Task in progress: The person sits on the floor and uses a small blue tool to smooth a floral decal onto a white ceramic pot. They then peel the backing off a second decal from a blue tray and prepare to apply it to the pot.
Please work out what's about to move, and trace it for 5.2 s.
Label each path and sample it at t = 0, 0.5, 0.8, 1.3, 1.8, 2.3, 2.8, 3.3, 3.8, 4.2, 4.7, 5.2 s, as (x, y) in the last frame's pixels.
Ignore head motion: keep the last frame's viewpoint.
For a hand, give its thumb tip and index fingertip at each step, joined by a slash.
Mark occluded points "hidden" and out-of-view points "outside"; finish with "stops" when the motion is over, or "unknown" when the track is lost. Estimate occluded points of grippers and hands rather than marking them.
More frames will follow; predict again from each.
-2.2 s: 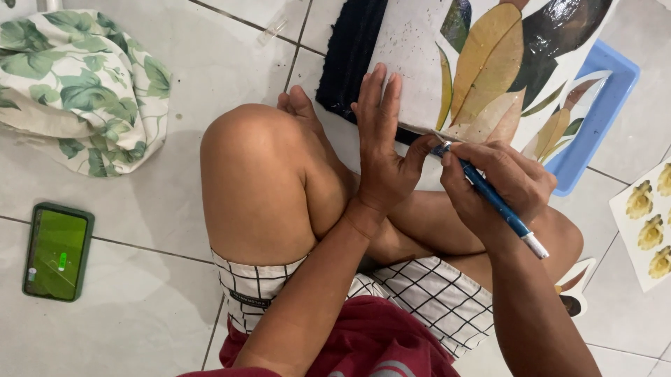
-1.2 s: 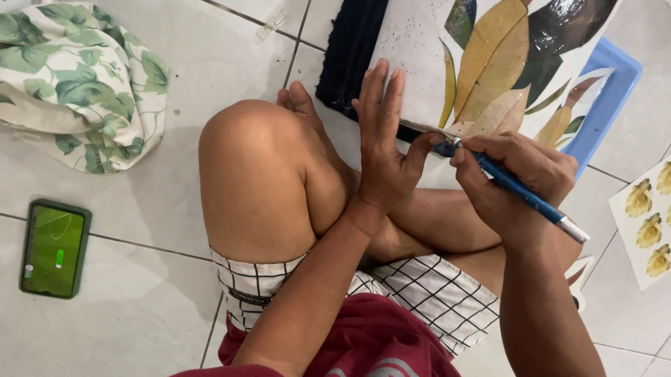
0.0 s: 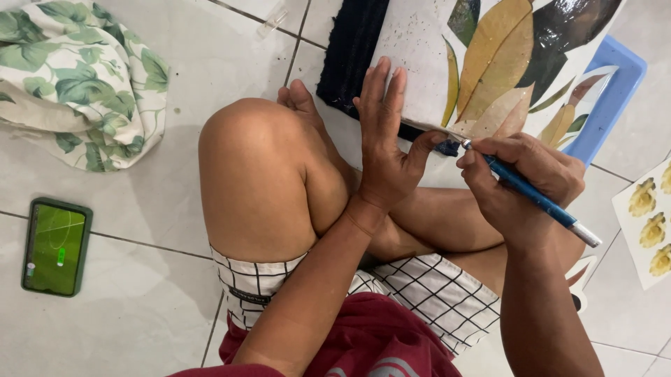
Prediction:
blue craft knife: (528, 193) (525, 198) (524, 200) (528, 202) (529, 204) (524, 205) (525, 207) (525, 209) (502, 215) (506, 207) (500, 200) (501, 196)
right hand: (467, 144)/(478, 149) (468, 150)/(476, 156) (470, 153)/(480, 155) (475, 151)/(482, 154) (484, 151)/(484, 158) (482, 151)/(486, 159) (484, 153)/(485, 160) (482, 154)/(487, 163) (467, 171)/(477, 170) (474, 165)/(483, 164) (466, 160)/(474, 158) (468, 158)/(475, 156)

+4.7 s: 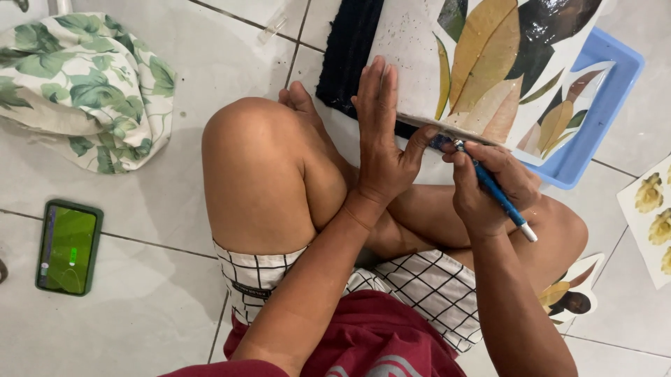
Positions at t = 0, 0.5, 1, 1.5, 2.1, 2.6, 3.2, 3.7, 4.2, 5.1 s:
blue craft knife: (494, 190) (494, 185) (494, 187) (482, 182) (508, 216) (502, 227) (498, 224) (497, 222) stops
left hand: (433, 129)/(390, 72) (432, 126)/(389, 72) (431, 127)/(392, 70) (410, 122)/(392, 72) (454, 139)/(407, 117) (444, 137)/(442, 134) (439, 133)/(439, 134) (411, 140)/(408, 142) (443, 136)/(421, 127) (402, 182)/(402, 166)
right hand: (459, 151)/(467, 150) (461, 148)/(468, 147) (462, 150)/(468, 149) (443, 144)/(453, 143) (477, 177)/(481, 176) (477, 195)/(482, 190) (476, 194)/(481, 188) (476, 191)/(479, 186) stops

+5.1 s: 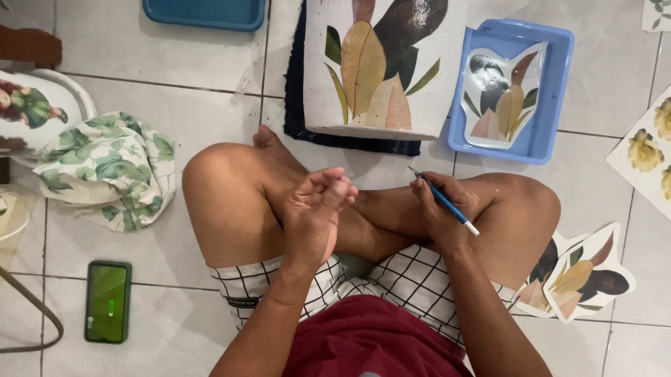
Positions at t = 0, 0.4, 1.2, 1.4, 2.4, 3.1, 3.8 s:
left hand: (342, 184)/(341, 172) (350, 192)/(355, 183) (316, 157)/(328, 151) (328, 127)/(339, 132) outside outside (401, 84)/(428, 39)

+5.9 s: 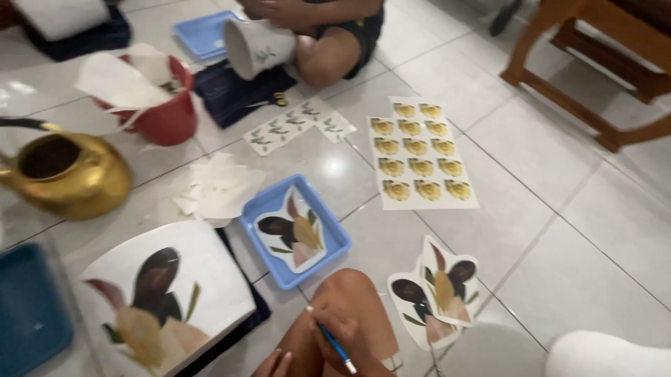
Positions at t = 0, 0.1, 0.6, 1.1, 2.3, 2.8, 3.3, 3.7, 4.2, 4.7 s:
blue craft knife: (334, 343) (334, 340) (337, 339) (339, 338) outside (383, 219) (369, 237) stops
left hand: (290, 373)/(290, 355) (285, 371)/(290, 351) outside/(293, 342) outside/(275, 363) outside outside outside outside outside outside
right hand: (313, 322)/(311, 314) (313, 320)/(311, 313) (317, 321)/(315, 311) (312, 319)/(310, 305) (264, 355)/(242, 344) (372, 245)/(378, 245) (330, 234)/(342, 223) (298, 250)/(297, 221) (283, 242)/(280, 215) (279, 245)/(275, 218)

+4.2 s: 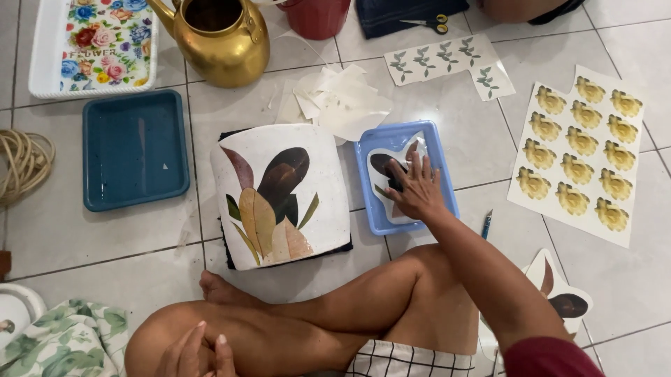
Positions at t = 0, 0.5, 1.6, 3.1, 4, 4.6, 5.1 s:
leaf-pattern decal sheet: (398, 178) (395, 178) (397, 181) (415, 188) (436, 178) (417, 192) (418, 194)
left hand: (216, 334)/(201, 325) (217, 338)/(200, 326) (217, 337)/(202, 325) (213, 337)/(208, 327) (407, 208)/(398, 209) (412, 166)/(403, 161) (423, 176)/(416, 153)
right hand: (386, 189)/(393, 159) (378, 189)/(384, 159) (376, 189)/(383, 159) (442, 187)/(440, 180) (469, 202)/(476, 190) (441, 194)/(439, 188) (436, 197)/(435, 190)

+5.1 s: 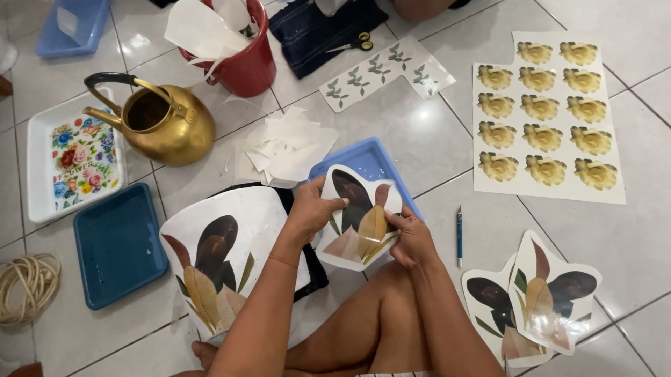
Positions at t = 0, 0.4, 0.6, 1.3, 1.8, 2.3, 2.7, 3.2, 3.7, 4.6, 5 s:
leaf-pattern decal sheet: (360, 218) (371, 205) (377, 201) (367, 204) (367, 205) (366, 205) (365, 204) (366, 204) (364, 204) (338, 207) (331, 203)
left hand: (350, 203)/(343, 181) (343, 195)/(335, 191) (353, 221)/(344, 217) (329, 219)/(321, 204) (324, 211)/(320, 205) (321, 210)/(318, 205) (319, 213)/(314, 205) (325, 213)/(316, 206) (320, 211)/(314, 206) (296, 217)/(296, 210) (294, 216)/(293, 210)
right hand: (387, 213)/(386, 205) (394, 209)/(397, 198) (402, 206)/(407, 196) (400, 208)/(403, 204) (405, 203)/(405, 200) (402, 203)/(404, 201) (402, 202)/(404, 201) (405, 203)/(405, 202) (403, 201)/(405, 201) (375, 207)/(374, 207) (357, 224)/(351, 221)

